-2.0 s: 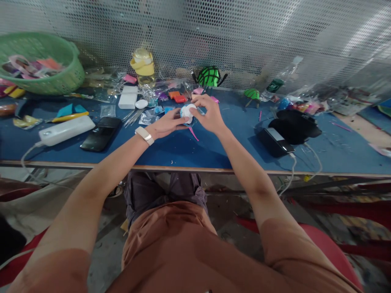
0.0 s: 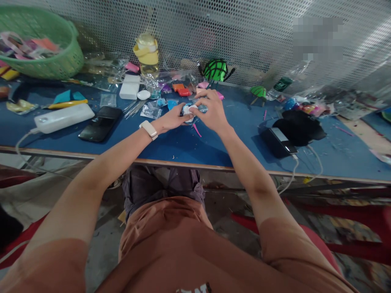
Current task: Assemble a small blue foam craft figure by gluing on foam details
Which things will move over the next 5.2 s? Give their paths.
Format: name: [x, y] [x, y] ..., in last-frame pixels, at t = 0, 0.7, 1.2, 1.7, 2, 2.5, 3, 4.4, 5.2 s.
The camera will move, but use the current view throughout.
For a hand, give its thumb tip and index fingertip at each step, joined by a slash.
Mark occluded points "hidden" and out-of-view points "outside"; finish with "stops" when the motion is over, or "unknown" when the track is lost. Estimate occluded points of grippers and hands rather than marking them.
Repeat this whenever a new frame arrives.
blue and white foam figure: [188, 112] [189, 113] [189, 112] [190, 112] [190, 111] [190, 103] stops
left hand: [197, 116]/[192, 110] [199, 112]/[194, 109] [196, 105]/[193, 108] [193, 102]/[190, 109] [191, 108]/[191, 108] [192, 109]/[195, 95] [190, 106]/[195, 90] [189, 96]/[194, 93] [191, 100]/[194, 94]
right hand: [187, 110]/[195, 110] [189, 104]/[191, 105] [191, 101]/[192, 102] [192, 102]/[193, 102] [192, 99]/[193, 103] [192, 101]/[193, 96] [195, 99]/[189, 91] [188, 104]/[190, 92] [194, 99]/[190, 95]

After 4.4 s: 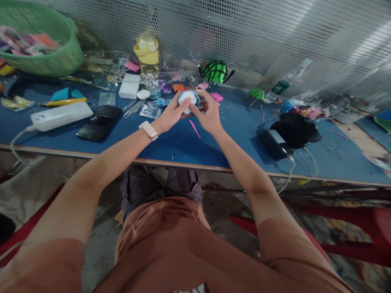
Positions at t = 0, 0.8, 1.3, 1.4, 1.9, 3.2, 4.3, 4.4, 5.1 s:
blue and white foam figure: [188, 101] [188, 102] [190, 104] [190, 104] [191, 104] [182, 123] [180, 122] stops
left hand: [189, 96]/[194, 93] [191, 100]/[194, 94] [191, 103]/[196, 96] [191, 102]/[197, 96] [192, 95]/[196, 97] [149, 115]/[152, 106] [179, 101]/[180, 101] [179, 99]/[181, 102] [180, 105]/[186, 100]
right hand: [188, 104]/[190, 93] [194, 100]/[190, 96] [195, 97]/[191, 98] [196, 97]/[191, 97] [198, 96]/[190, 96] [180, 116]/[181, 118] [227, 96]/[234, 90] [267, 98]/[278, 96] unknown

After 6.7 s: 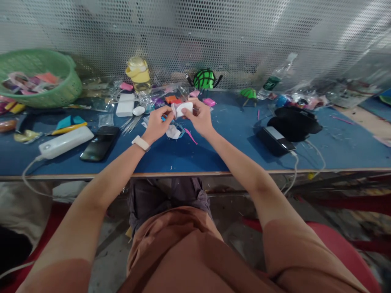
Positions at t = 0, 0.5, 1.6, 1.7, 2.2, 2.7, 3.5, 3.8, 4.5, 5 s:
clear bag of white foam clay: [183, 109] [181, 109] [178, 107] [178, 107] [179, 107] [172, 108] [170, 109] [174, 106] [180, 109] [177, 110]
left hand: [174, 112]/[174, 118] [174, 111]/[174, 116] [177, 115]/[176, 118] [177, 115]/[176, 117] [181, 114]/[176, 117] [177, 107]/[174, 99] [179, 110]/[173, 103] [180, 112]/[173, 113] stops
right hand: [183, 110]/[182, 106] [179, 109]/[187, 104] [177, 113]/[179, 113] [177, 113]/[179, 113] [178, 112]/[178, 110] [183, 107]/[180, 107] [176, 111]/[181, 115] [177, 111]/[181, 115] [178, 116]/[181, 119] [173, 114]/[178, 118]

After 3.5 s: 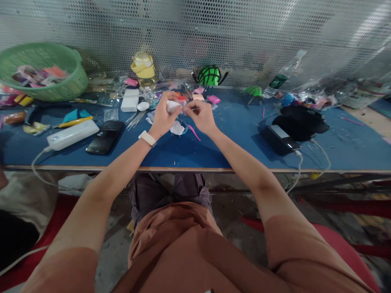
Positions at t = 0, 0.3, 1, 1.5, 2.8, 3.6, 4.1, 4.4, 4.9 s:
clear bag of white foam clay: [175, 105] [179, 101] [184, 105] [181, 105] [183, 106] [184, 107] [184, 103] stops
left hand: [184, 106]/[178, 99] [185, 107]/[178, 109] [184, 107]/[180, 111] [183, 104]/[179, 110] [182, 109]/[180, 116] stops
right hand: [181, 107]/[186, 111] [182, 106]/[186, 111] [183, 112]/[185, 115] [178, 109]/[183, 114] [183, 112]/[187, 113] [186, 116]/[189, 115] [184, 110]/[190, 115] [183, 110]/[186, 116] [181, 109]/[186, 114]

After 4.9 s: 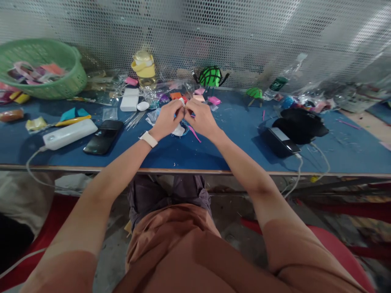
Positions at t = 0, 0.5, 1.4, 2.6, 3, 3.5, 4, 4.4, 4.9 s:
clear bag of white foam clay: [185, 103] [185, 106] [179, 106] [177, 105] [177, 112] [176, 110] [170, 105] stops
small piece of white foam clay: hidden hidden hidden hidden hidden hidden [208, 97] [191, 112] [191, 116]
left hand: [185, 108]/[179, 115] [184, 111]/[176, 118] [180, 113]/[173, 118] [168, 94]/[170, 97] [176, 99]/[175, 107] [171, 95]/[171, 105] [159, 89]/[160, 101] [160, 90]/[164, 101] [165, 91]/[163, 104]
right hand: [182, 110]/[187, 115] [186, 115]/[194, 118] [184, 112]/[184, 116] [178, 121]/[174, 105] [176, 121]/[175, 115] [180, 110]/[179, 115] [206, 86]/[206, 97] [187, 104]/[185, 106] [181, 109]/[184, 114]

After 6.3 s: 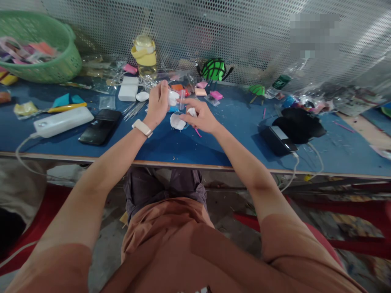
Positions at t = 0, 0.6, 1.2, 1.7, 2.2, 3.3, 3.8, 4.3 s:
clear bag of white foam clay: [175, 98] [156, 108] [139, 112] stops
small piece of white foam clay: [192, 112] [203, 97] [201, 92] [194, 97] [188, 102] stops
left hand: [156, 82]/[166, 96] [151, 95]/[147, 101] [174, 90]/[168, 89] [187, 110]/[192, 107] [193, 107]/[193, 96] [190, 101]/[190, 96] [189, 99]/[188, 98] [188, 97]/[185, 99]
right hand: [177, 116]/[176, 107] [199, 88]/[193, 92] [195, 93]/[201, 74] [184, 108]/[181, 84] [181, 100]/[185, 98] [185, 97]/[186, 99] [184, 98]/[186, 100] [185, 102]/[188, 105]

